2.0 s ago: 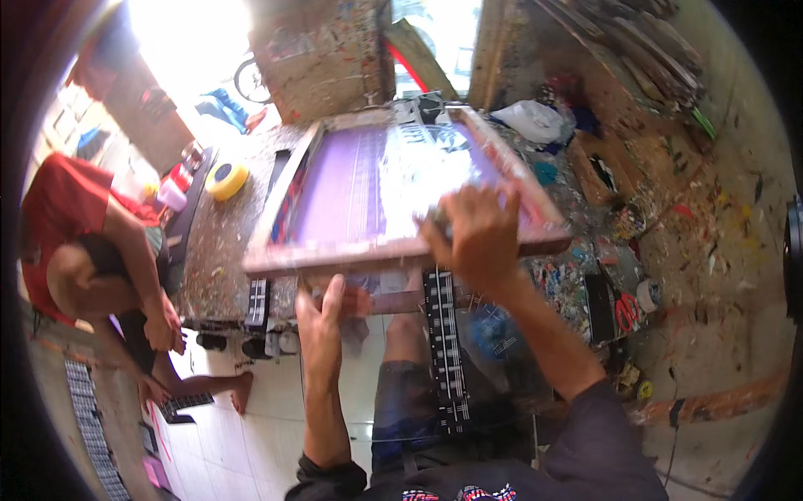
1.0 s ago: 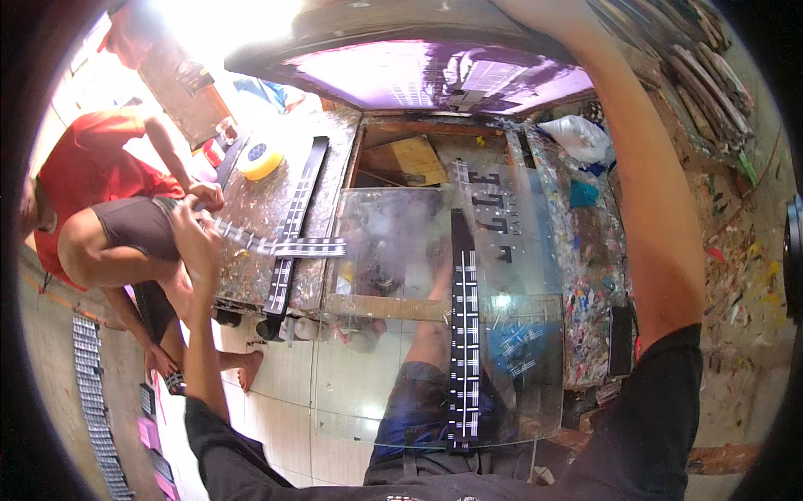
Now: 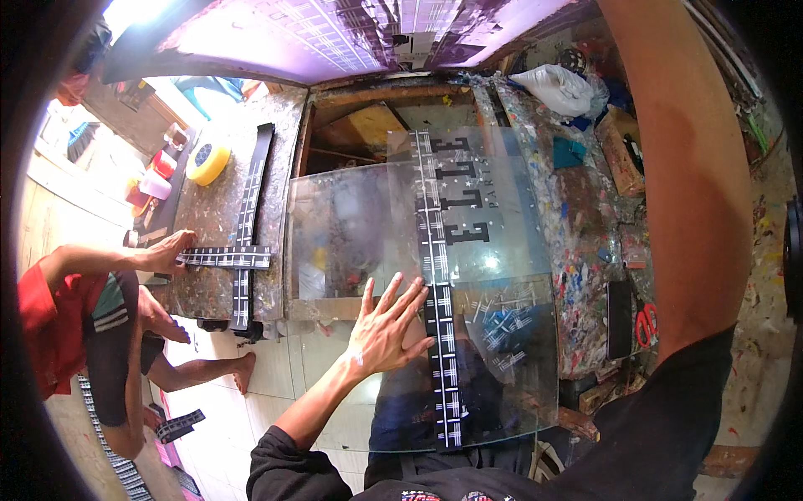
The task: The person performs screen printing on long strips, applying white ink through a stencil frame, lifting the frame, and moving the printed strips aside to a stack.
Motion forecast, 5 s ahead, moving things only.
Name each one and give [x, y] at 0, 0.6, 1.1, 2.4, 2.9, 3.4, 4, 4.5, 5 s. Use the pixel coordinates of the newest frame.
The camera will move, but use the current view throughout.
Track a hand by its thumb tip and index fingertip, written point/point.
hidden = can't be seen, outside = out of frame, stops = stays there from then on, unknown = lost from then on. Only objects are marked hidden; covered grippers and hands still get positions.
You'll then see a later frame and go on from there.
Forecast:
wooden screen printing frame with purple mesh: [364, 28] [361, 30] [359, 27] [362, 21] [393, 162] [398, 194] [400, 196] [361, 131] [341, 22]
small squeegee: hidden hidden hidden hidden [441, 174] [436, 201] [437, 288] [429, 64] hidden
black strip with white plaid print: [440, 313] [440, 314] [441, 315] [444, 318] [444, 318] [444, 318] [444, 318] [444, 318] [404, 270]
left hand: [431, 340]/[422, 289] [431, 339]/[425, 289] [432, 337]/[423, 286] [438, 297]/[399, 249] [290, 267]/[296, 253] [363, 315]/[364, 332] [358, 319]/[358, 332] [416, 317]/[404, 280] [363, 347]/[370, 331]
right hand: outside outside outside outside [407, 191]/[446, 166] [440, 201]/[437, 199] [443, 300]/[436, 285] [386, 65]/[448, 54] outside

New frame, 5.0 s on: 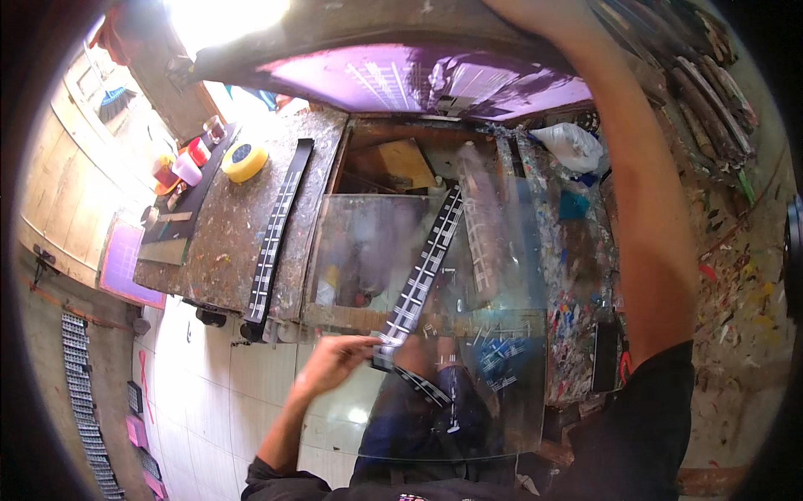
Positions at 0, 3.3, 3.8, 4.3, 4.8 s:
wooden screen printing frame with purple mesh: [414, 69] hidden hidden [428, 67] [409, 93]
black strip with white plaid print: [417, 291] [242, 230] stops
black strip with white plaid print: [424, 386] hidden [445, 339] stops

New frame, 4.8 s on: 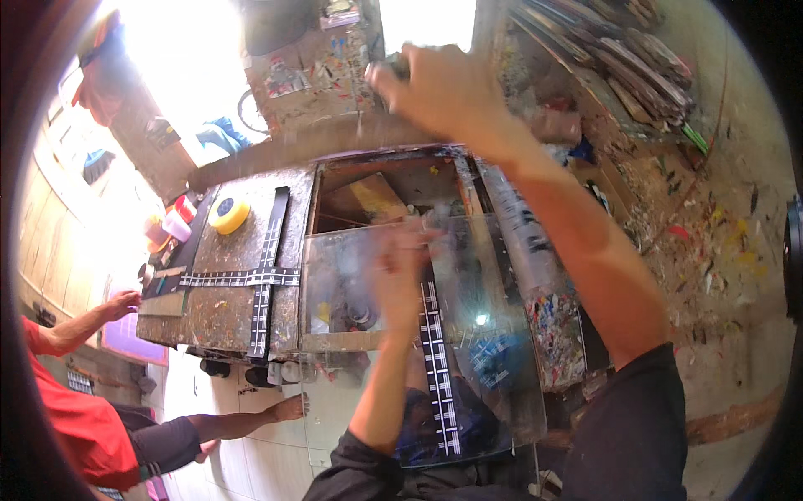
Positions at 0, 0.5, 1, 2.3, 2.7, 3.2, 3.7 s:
wooden screen printing frame with purple mesh: [376, 135] [408, 251] [404, 247] [387, 164] [388, 113] [389, 105] [383, 105]
small squeegee: [394, 68] [428, 307] [432, 263] [424, 98] hidden hidden hidden
black strip with white plaid print: [437, 351] [437, 351] [437, 351] [442, 315] [376, 273] [224, 286] [239, 269]
left hand: [414, 237]/[415, 221] [379, 344]/[375, 353] [383, 345]/[385, 366] [430, 364]/[437, 343] [328, 305]/[332, 301] [239, 263]/[232, 256] [279, 283]/[278, 278]
right hand: [378, 84]/[419, 77] [431, 310]/[431, 298] [434, 267]/[438, 258] [404, 105]/[448, 99] [452, 27]/[438, 14] [449, 17]/[459, 5] [424, 29]/[425, 18]

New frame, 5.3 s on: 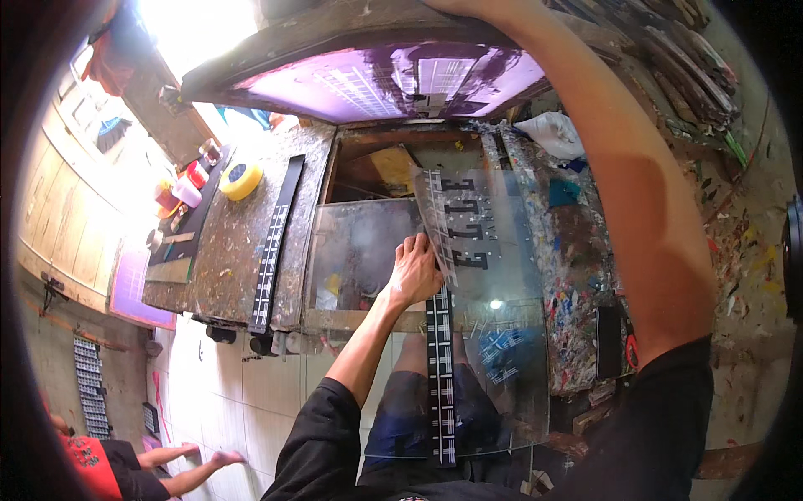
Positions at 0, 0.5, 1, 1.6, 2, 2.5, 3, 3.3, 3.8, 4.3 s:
wooden screen printing frame with purple mesh: [389, 73] [387, 83] [388, 86] [392, 87] [392, 89] [388, 89] [403, 75] [413, 194] [412, 230] [407, 228]
small squeegee: hidden hidden hidden hidden hidden hidden hidden [443, 189] [434, 251] [437, 221]
transparent film with ELLE lettering: [470, 225] [461, 227] [461, 231] [461, 231] [461, 231] [461, 231] [490, 203] [480, 212] [460, 229] [460, 229]
left hand: [434, 269]/[434, 245] [432, 252]/[427, 230] [433, 357]/[431, 315] [433, 354]/[427, 311] [433, 353]/[429, 311] [435, 353]/[428, 311] [505, 264]/[486, 235] [323, 260]/[320, 250] [368, 329]/[365, 340] [371, 331]/[371, 348]
right hand: outside outside outside outside outside outside outside [417, 195]/[444, 173] [437, 258]/[438, 249] [445, 224]/[445, 214]

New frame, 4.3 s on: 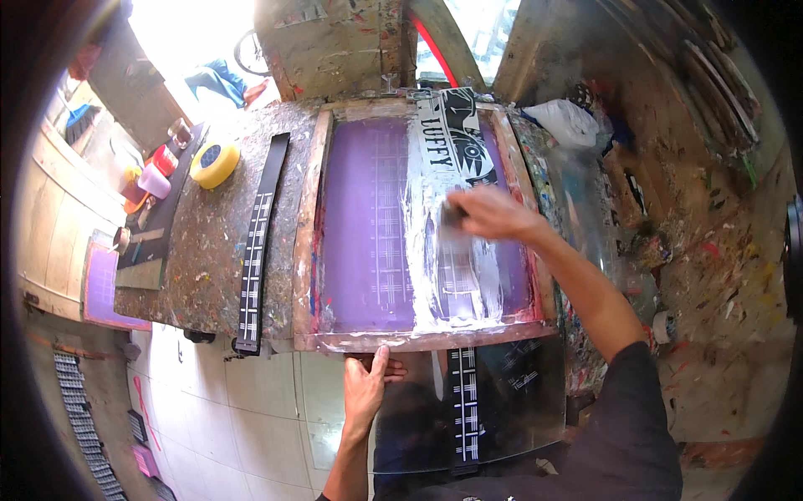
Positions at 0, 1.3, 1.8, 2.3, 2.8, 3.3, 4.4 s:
wooden screen printing frame with purple mesh: [420, 223] [443, 58] [433, 48] [443, 55] [439, 54] [451, 51] [423, 222]
small squeegee: [452, 214] hidden hidden hidden hidden hidden [452, 181]
black strip with white plaid print: [464, 401] [465, 321] [232, 262] [218, 273] stops
black strip with white plaid print: hidden hidden [473, 372] [470, 350] stops
left hand: [385, 344]/[383, 360] [447, 369]/[445, 352] [162, 233]/[148, 210] [446, 351]/[440, 306] unknown
right hand: [462, 217]/[461, 206] outside outside outside outside outside [455, 192]/[462, 184]

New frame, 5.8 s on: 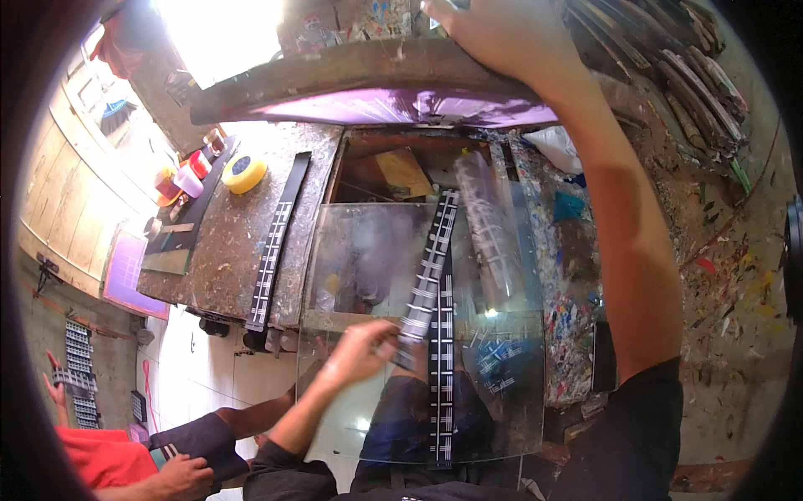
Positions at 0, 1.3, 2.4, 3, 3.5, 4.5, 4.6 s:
wooden screen printing frame with purple mesh: [401, 94] [412, 91] [418, 227] [414, 233] [415, 233] [347, 110] [370, 91]
small squeegee: hidden hidden [446, 268] [436, 228] [433, 208] [436, 33] [455, 6]
black strip with white plaid print: [428, 276] [253, 255] hidden hidden hidden hidden hidden
black strip with white plaid print: [442, 357] [440, 342] [440, 395] [440, 395] [440, 395] [436, 327] [438, 321]
left hand: [392, 341]/[394, 333] [430, 338]/[427, 297] [339, 308]/[344, 315] [363, 336]/[358, 349] [364, 336]/[366, 353] [432, 385]/[431, 365] [433, 380]/[433, 365]
right hand: [441, 4]/[474, 13] outside [439, 273]/[452, 252] [443, 231]/[441, 224] [442, 210]/[441, 205] [413, 34]/[467, 35] [417, 17]/[469, 20]

